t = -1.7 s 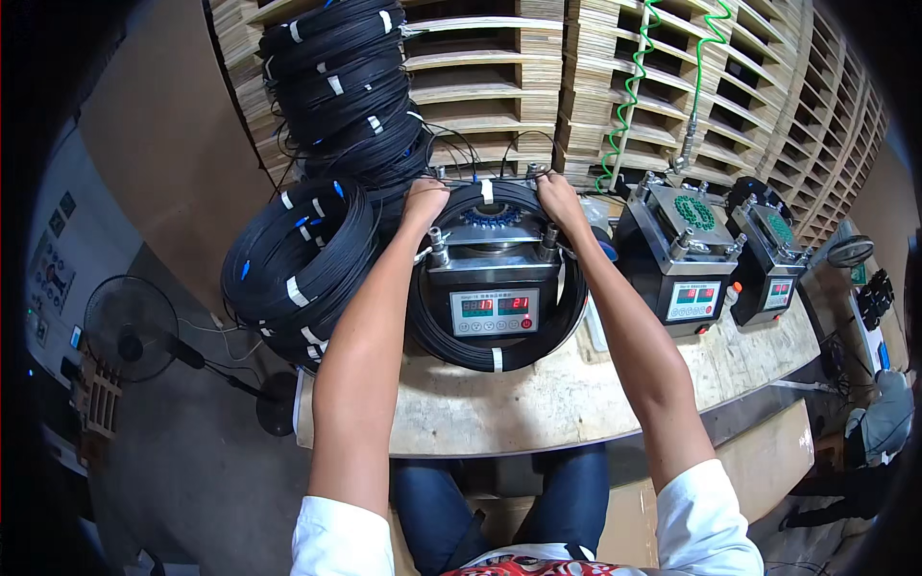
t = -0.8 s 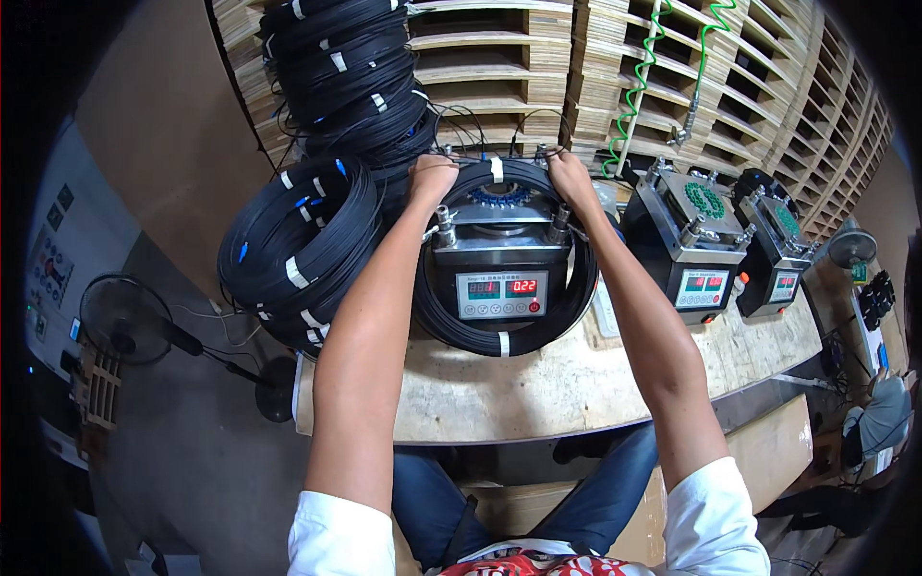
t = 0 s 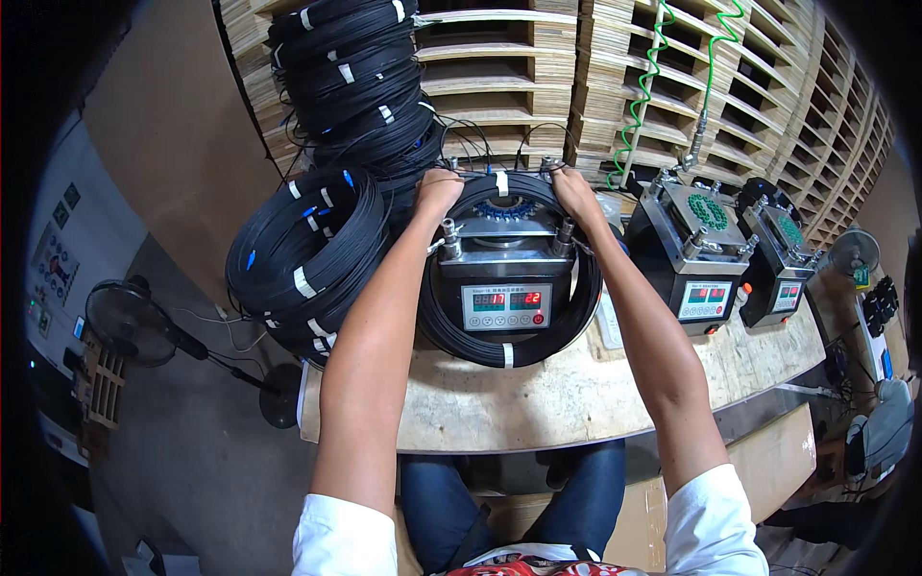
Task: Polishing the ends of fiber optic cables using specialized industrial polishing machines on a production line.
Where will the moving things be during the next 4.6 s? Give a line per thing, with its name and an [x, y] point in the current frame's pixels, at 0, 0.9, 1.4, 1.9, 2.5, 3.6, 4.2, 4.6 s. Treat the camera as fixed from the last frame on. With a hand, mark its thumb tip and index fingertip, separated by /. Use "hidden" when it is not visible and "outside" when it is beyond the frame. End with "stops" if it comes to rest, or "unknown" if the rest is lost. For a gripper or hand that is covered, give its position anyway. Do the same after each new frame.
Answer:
left hand: [456, 176]/[456, 184] [455, 179]/[443, 165] [456, 172]/[446, 168] stops
right hand: [554, 166]/[555, 179] [552, 161]/[549, 153] [550, 165]/[546, 163] [554, 164]/[551, 162] [551, 164]/[550, 161] [549, 165]/[551, 173] [552, 165]/[554, 172] [549, 166]/[547, 170]

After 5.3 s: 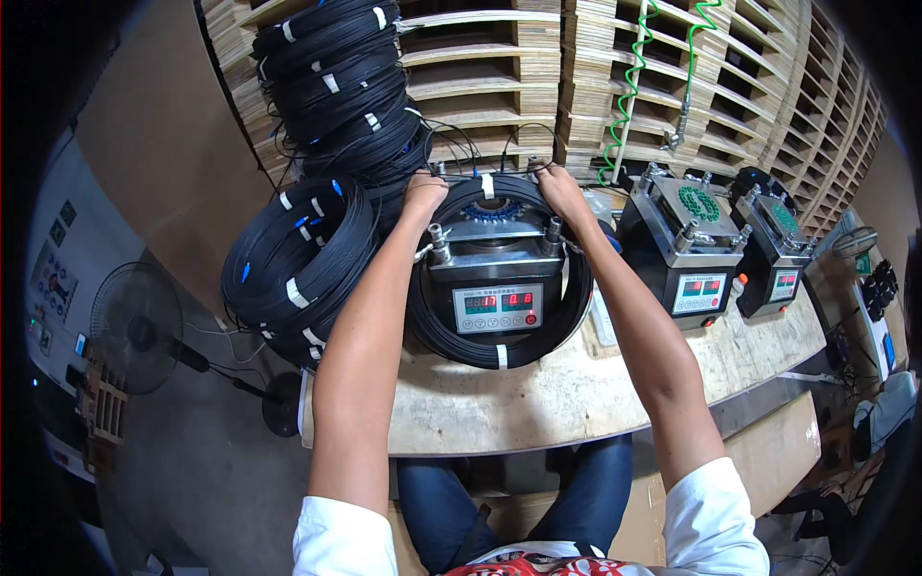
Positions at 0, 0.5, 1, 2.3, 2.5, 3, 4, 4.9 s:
right hand: [538, 166]/[542, 172] [533, 166]/[537, 174] [536, 165]/[538, 170] [537, 166]/[536, 170] [536, 166]/[539, 174] [539, 167]/[540, 173] [538, 153]/[543, 174] [528, 151]/[534, 151]

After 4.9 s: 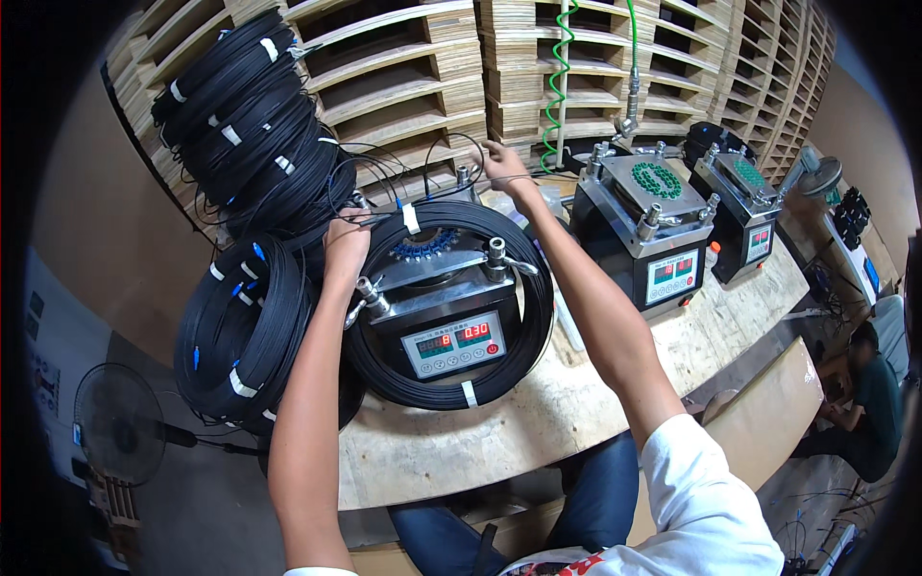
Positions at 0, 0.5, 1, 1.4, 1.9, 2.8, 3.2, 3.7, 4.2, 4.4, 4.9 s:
black fiber cable coil with blue connectors: [448, 305] [448, 304] [418, 309] [447, 302] [444, 305] [441, 303] [444, 302] [443, 303] [441, 310] stops
left hand: [360, 212]/[356, 215] [368, 211]/[357, 209] [343, 198]/[348, 202] [365, 184]/[362, 194] [358, 182]/[395, 191] [356, 324]/[349, 309] [357, 312]/[348, 309] [406, 298]/[394, 286] [396, 298]/[349, 254] [397, 299]/[346, 254] [398, 305]/[342, 261]
right hand: [454, 159]/[461, 156] [448, 181]/[435, 175] [472, 188]/[475, 200] [485, 189]/[485, 190] [483, 189]/[482, 190] [481, 186]/[479, 199] [481, 186]/[486, 203] [492, 187]/[491, 192] [513, 259]/[522, 259] [515, 268]/[526, 243] [513, 274]/[521, 278]

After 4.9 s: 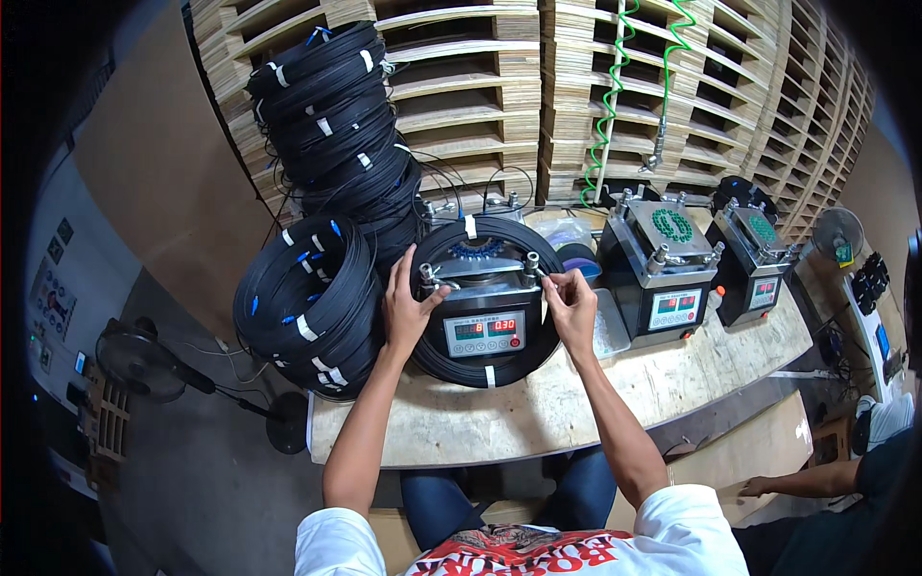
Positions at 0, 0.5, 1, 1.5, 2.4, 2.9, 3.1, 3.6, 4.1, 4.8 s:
left hand: [451, 289]/[412, 247] [454, 286]/[416, 245] [453, 288]/[413, 248] [453, 291]/[413, 250] [452, 213]/[456, 208] [456, 213]/[457, 211] [459, 204]/[450, 202] [427, 244]/[410, 251] [433, 313]/[422, 304] [418, 289]/[396, 261]
right hand: [545, 282]/[550, 287] [512, 281]/[514, 267] [480, 163]/[476, 159] [496, 210]/[493, 215] [501, 205]/[512, 208] [504, 204]/[515, 205] [499, 207]/[509, 207] [558, 208]/[562, 207] [545, 272]/[560, 252] [540, 280]/[555, 251]

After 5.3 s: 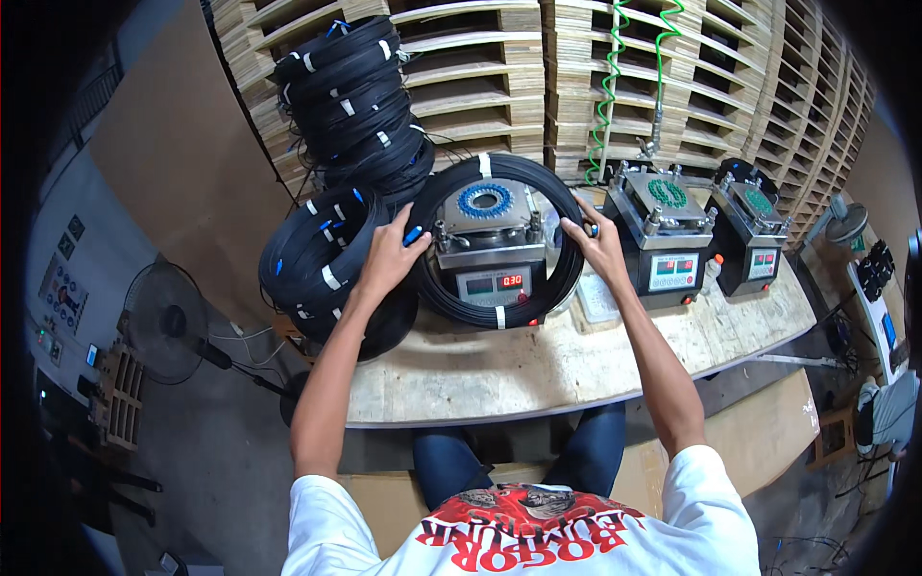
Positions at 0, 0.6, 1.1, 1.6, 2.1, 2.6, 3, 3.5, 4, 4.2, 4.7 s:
black fiber cable coil with blue connectors: [494, 240] [508, 407] [504, 395] stops
square metal polishing fixture with blue ring: [484, 202] [484, 202] [484, 202] [484, 202] [484, 202] [486, 184] [463, 167] [446, 164] [429, 167] [444, 162] [434, 163]
left hand: [429, 236]/[409, 207] [449, 386]/[444, 373] [451, 374]/[445, 362] [467, 428]/[479, 397] [442, 219]/[447, 219] [459, 184]/[449, 180] [452, 194]/[448, 195] [443, 197]/[436, 207] [439, 197]/[435, 195] [430, 190]/[414, 183] [430, 196]/[415, 181]
right hand: [565, 224]/[574, 200] [569, 372]/[573, 365] [559, 365]/[572, 366] [563, 402]/[541, 365] [548, 229]/[548, 234] [527, 174]/[530, 181] [485, 132]/[487, 145] [489, 147]/[488, 142] [532, 192]/[523, 181] [536, 195]/[525, 181] [551, 178]/[543, 171]

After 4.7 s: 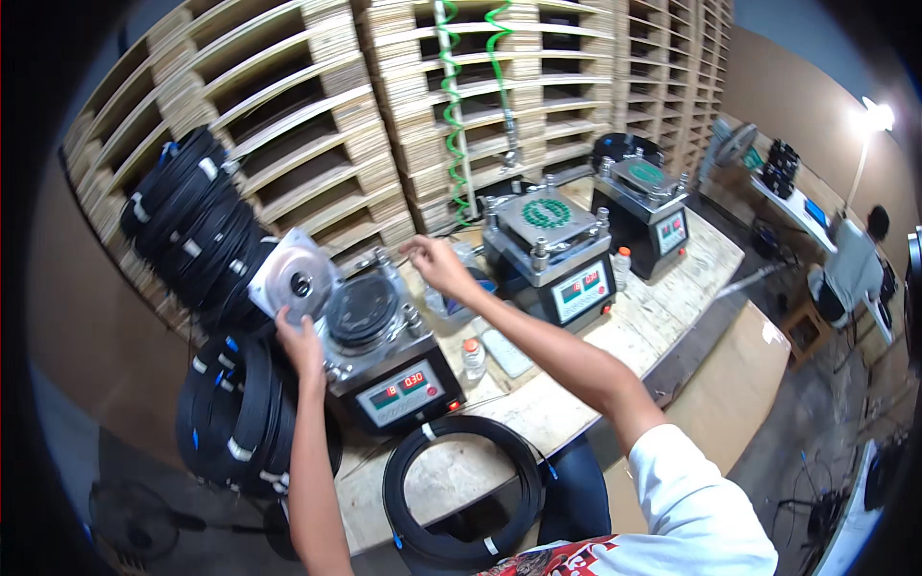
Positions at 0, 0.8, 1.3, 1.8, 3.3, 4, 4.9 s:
spray gun with green coiled hose: [511, 156] [512, 166] [482, 172] [403, 246] [387, 289] [361, 287] [339, 290]
left hand: [306, 317]/[287, 305] [291, 337]/[282, 321] [299, 326]/[290, 317] stops
right hand: [419, 252]/[408, 248] [507, 161]/[518, 151] [475, 178]/[472, 163] [398, 245]/[395, 234] [386, 282]/[385, 276] [359, 276]/[360, 270] [338, 274]/[339, 270]

